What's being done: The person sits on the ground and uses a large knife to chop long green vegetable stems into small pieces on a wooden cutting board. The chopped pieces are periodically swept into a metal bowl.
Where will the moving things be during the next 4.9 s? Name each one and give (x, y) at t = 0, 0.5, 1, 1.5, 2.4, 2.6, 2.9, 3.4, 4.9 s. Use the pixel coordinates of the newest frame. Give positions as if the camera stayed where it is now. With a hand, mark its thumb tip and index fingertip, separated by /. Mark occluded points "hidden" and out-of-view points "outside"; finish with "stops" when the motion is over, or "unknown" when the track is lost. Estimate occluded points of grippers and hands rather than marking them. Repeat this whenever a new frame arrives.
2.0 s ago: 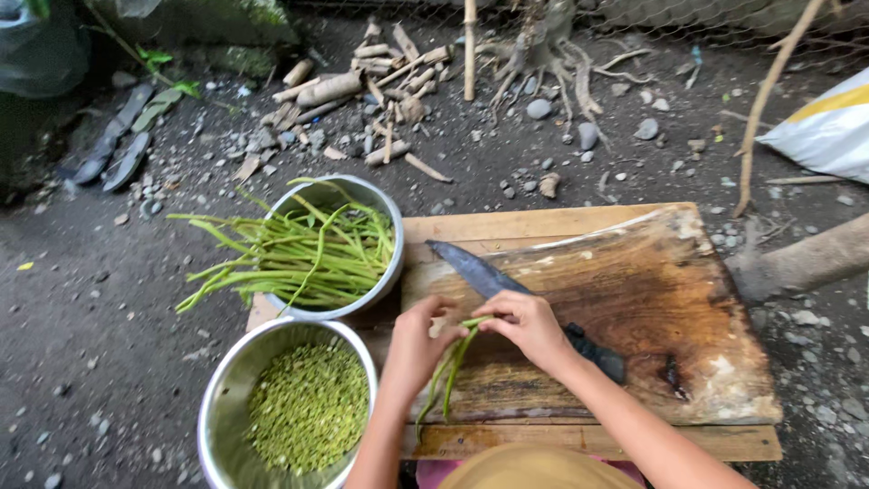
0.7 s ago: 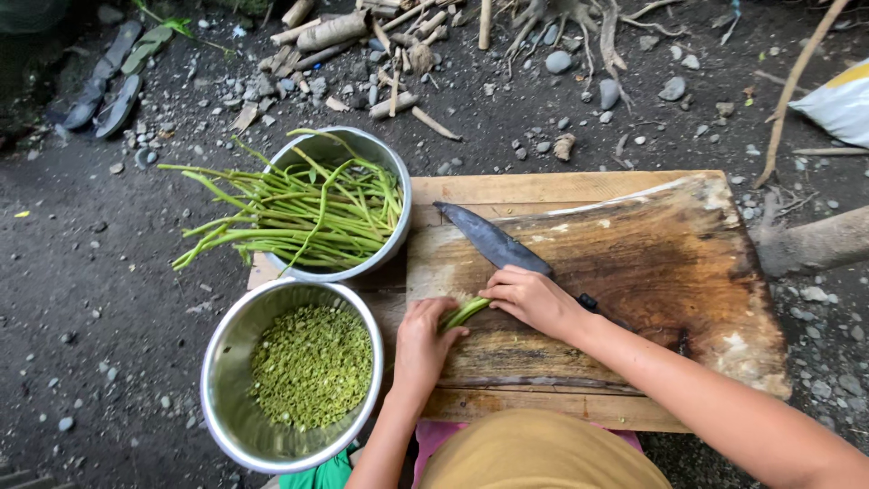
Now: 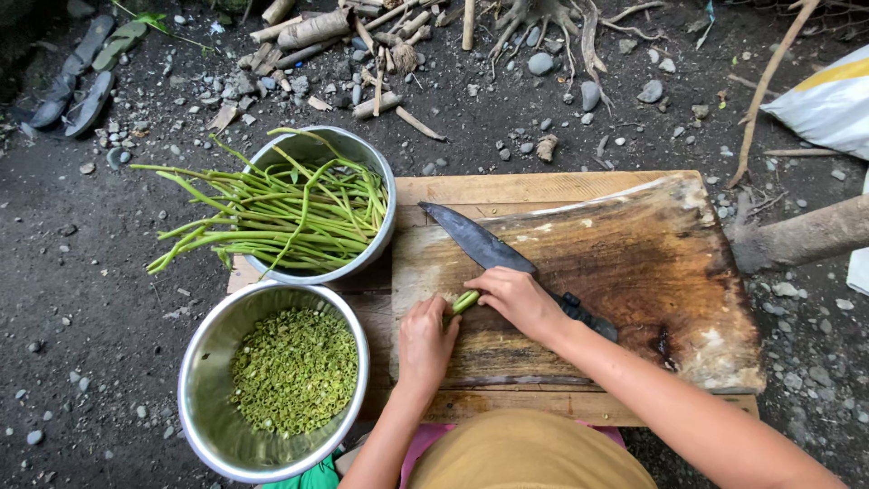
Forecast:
large dark knife: (513, 264) (513, 264) (533, 282) (535, 301) (511, 281) (525, 288) (527, 297) (533, 297) (522, 300)
small bunch of green stems: (458, 307) (461, 302) (476, 298) (492, 293) stops
left hand: (455, 320)/(445, 315) (458, 316)/(455, 313) (477, 308)/(470, 303) (490, 305)/(483, 300) stops
right hand: (481, 302)/(468, 285) (480, 300)/(467, 284) (548, 313)/(546, 280) (548, 329)/(540, 289) (522, 310)/(510, 258) (535, 312)/(520, 256) (540, 331)/(527, 273) (542, 321)/(525, 265) (534, 334)/(521, 276)

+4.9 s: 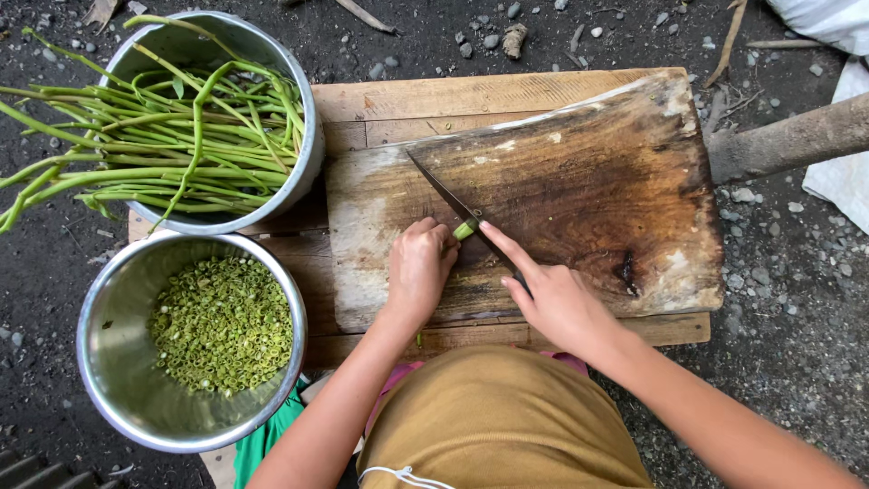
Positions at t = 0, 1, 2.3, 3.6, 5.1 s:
large dark knife: (490, 239) (463, 212) (465, 222) (476, 230) (468, 235)
small bunch of green stems: (455, 236) (453, 240) (438, 258) (441, 250) (445, 246)
left hand: (449, 251)/(447, 244) (449, 252)/(443, 245) (432, 232)/(432, 229) (456, 253)/(440, 239) (451, 252)/(438, 242)
right hand: (503, 280)/(488, 216) (472, 243)/(461, 181) (472, 256)/(466, 191) (488, 267)/(472, 203) (478, 274)/(464, 214)

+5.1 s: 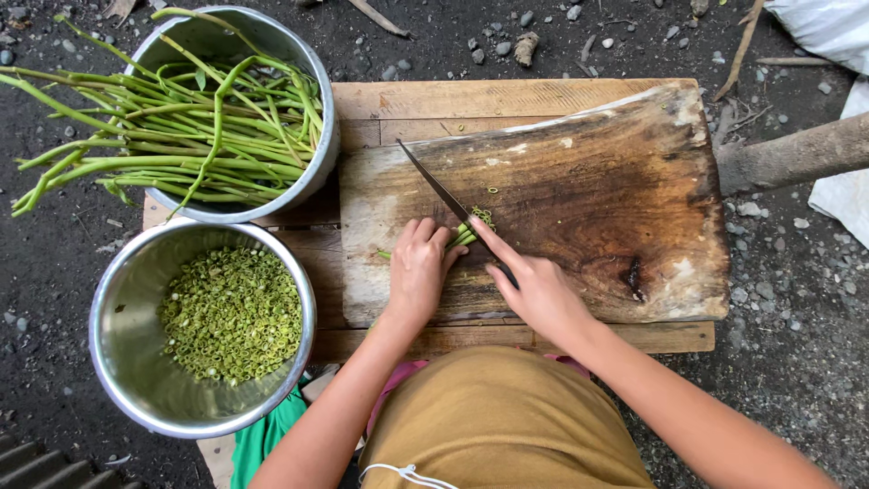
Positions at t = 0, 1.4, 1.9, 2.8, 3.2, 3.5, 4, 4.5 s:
left hand: (458, 250)/(446, 240) (461, 250)/(448, 235) (459, 249)/(444, 232) (440, 262)/(436, 256) (447, 258)/(442, 249) (449, 255)/(442, 244) (446, 252)/(435, 234) (447, 253)/(436, 232)
right hand: (486, 272)/(475, 211) (495, 288)/(484, 223) (483, 279)/(475, 213) (490, 276)/(485, 215) (495, 271)/(489, 208) (502, 279)/(490, 212) (493, 268)/(481, 203) (495, 272)/(483, 207)

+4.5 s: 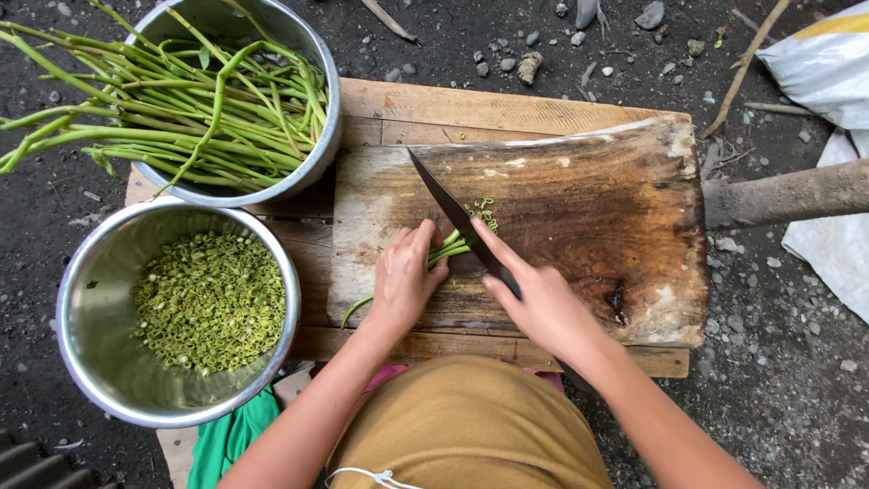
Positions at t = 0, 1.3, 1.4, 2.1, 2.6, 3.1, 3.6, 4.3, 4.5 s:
large dark knife: (482, 250) (458, 232) (472, 248) (460, 241) (457, 241) (454, 236) (471, 254) (458, 243) (459, 253)
left hand: (440, 261)/(432, 240) (440, 265)/(429, 246) (439, 265)/(429, 247) (440, 266)/(428, 248) (440, 267)/(429, 252) stops
right hand: (487, 284)/(481, 218) (463, 271)/(460, 209) (476, 283)/(473, 219) (471, 288)/(466, 225) (464, 280)/(459, 219) (464, 276)/(461, 213) (475, 293)/(475, 229) (463, 283)/(463, 221) (465, 289)/(464, 228)

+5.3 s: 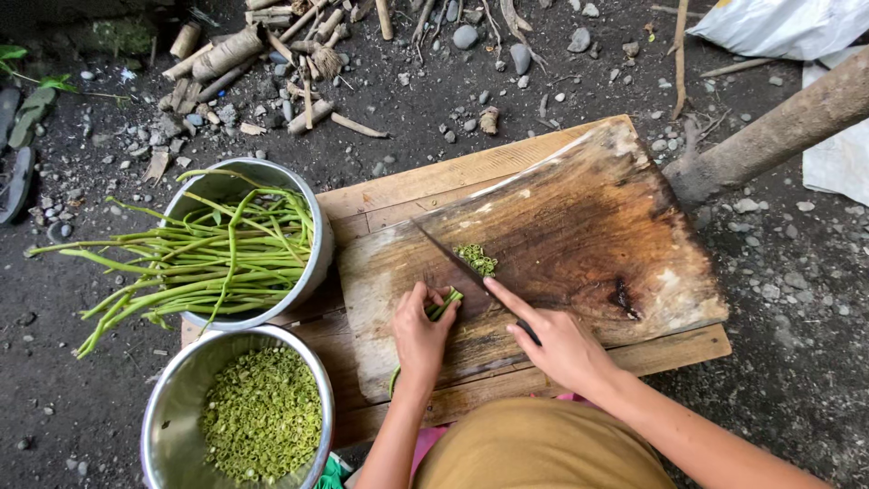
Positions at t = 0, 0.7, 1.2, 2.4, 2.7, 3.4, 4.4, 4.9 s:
large dark knife: (486, 287) (456, 288) (452, 286) (450, 287) (452, 284) (443, 283) (452, 285) (456, 288)
left hand: (454, 303)/(434, 304) (451, 301)/(427, 298) (446, 320)/(430, 297) (440, 305)/(428, 294) (440, 308)/(427, 296) (441, 305)/(427, 296) (441, 304)/(416, 286) (441, 306)/(417, 286)
right hand: (509, 327)/(490, 273) (479, 326)/(455, 273) (478, 325)/(457, 272) (478, 327)/(449, 278) (470, 313)/(448, 260) (463, 320)/(442, 269) (465, 312)/(447, 257) (470, 316)/(451, 260)

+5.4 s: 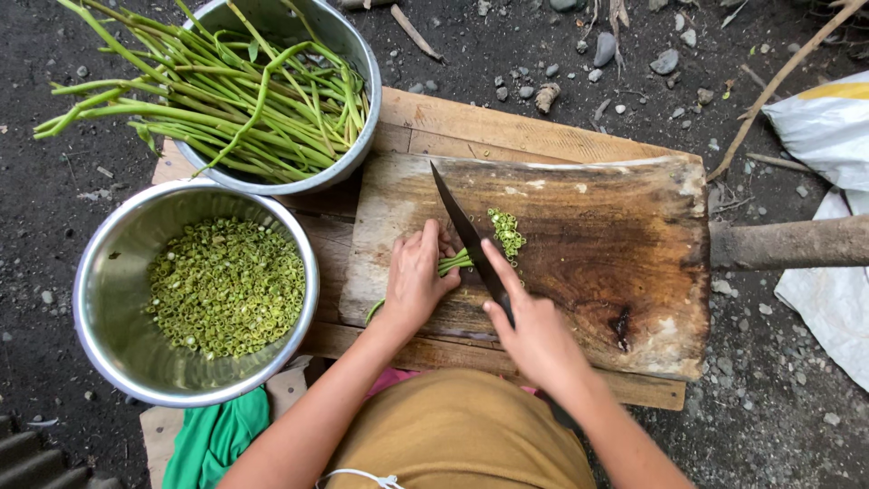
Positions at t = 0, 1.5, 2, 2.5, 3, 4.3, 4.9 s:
left hand: (455, 273)/(444, 243) (456, 277)/(444, 249) (454, 276)/(447, 241) (462, 278)/(450, 234) (466, 281)/(454, 248) (455, 283)/(453, 272) (453, 283)/(451, 272)
right hand: (489, 307)/(495, 244) (474, 301)/(484, 238) (501, 322)/(509, 266) (499, 324)/(509, 266) (485, 312)/(493, 252) (482, 302)/(491, 242) (484, 301)/(493, 241)

